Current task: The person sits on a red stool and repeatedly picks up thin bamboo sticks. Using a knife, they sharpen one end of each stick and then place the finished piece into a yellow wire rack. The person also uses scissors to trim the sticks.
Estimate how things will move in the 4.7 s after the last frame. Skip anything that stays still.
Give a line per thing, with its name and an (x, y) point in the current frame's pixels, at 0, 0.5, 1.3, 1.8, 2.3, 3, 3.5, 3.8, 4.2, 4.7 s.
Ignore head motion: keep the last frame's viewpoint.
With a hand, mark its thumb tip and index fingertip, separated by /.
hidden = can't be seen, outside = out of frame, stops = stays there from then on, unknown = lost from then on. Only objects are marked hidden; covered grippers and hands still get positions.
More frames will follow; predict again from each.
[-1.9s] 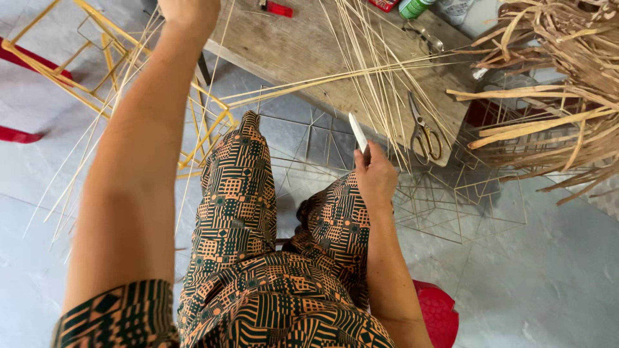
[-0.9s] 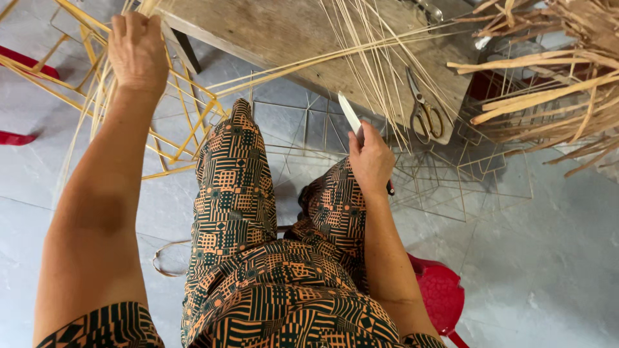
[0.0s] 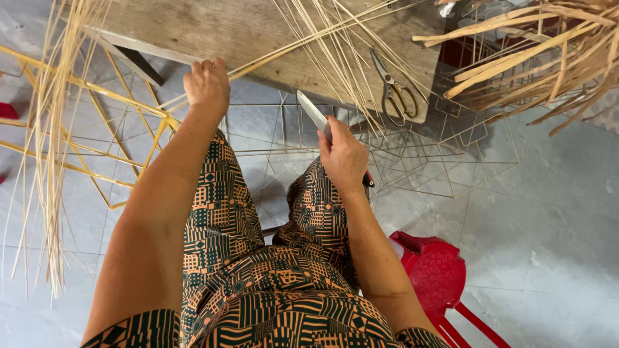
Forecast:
knife with black handle: (328, 130) (328, 129) (324, 131) (325, 129) (330, 126) (322, 178) (353, 177) (330, 174) (290, 196) (300, 235)
single thin bamboo stick: hidden (289, 35) (273, 45) (274, 43) (281, 85) (159, 119) (210, 228) (195, 298) (252, 219) (260, 212)
left hand: (219, 81)/(217, 69) (229, 54)/(223, 52) (195, 79)/(193, 78) (197, 78)/(195, 72) (204, 118)/(204, 109) (242, 165)/(240, 158) (254, 218)/(255, 207) (283, 295)/(299, 271) (255, 229)/(253, 212) (262, 214)/(264, 189)
right hand: (319, 131)/(328, 119) (319, 130)/(328, 115) (315, 131)/(324, 115) (316, 130)/(325, 116) (321, 129)/(331, 113) (318, 181)/(311, 165) (336, 181)/(332, 175) (314, 177)/(308, 174) (272, 202)/(264, 195) (313, 219)/(284, 176)

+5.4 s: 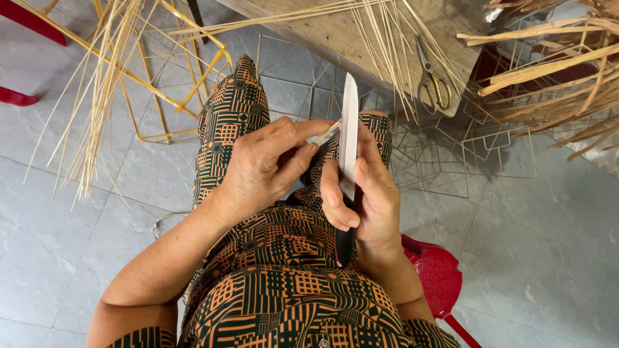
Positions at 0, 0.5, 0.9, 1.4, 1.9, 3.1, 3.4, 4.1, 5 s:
knife with black handle: (346, 172) (351, 173) (353, 171) (343, 168) (346, 168) (364, 150) (356, 149) (349, 151) (334, 142)
single thin bamboo stick: (314, 143) (322, 142) (327, 145) (325, 139) (318, 141) (319, 134) (325, 125) (360, 105) (352, 84)
left hand: (315, 148)/(325, 122) (320, 148)/(332, 123) (324, 150)/(336, 126) (322, 146)/(328, 126) (314, 152)/(318, 134) (298, 153)/(305, 156) (296, 151)/(307, 146) (299, 151)/(309, 144) (312, 122)/(317, 116)
right hand: (368, 160)/(346, 119) (372, 162)/(350, 123) (373, 161)/(352, 121) (363, 154)/(343, 119) (364, 152)/(346, 119) (380, 128)/(361, 107) (372, 128)/(352, 106) (363, 128)/(344, 117) (342, 123)/(330, 117)

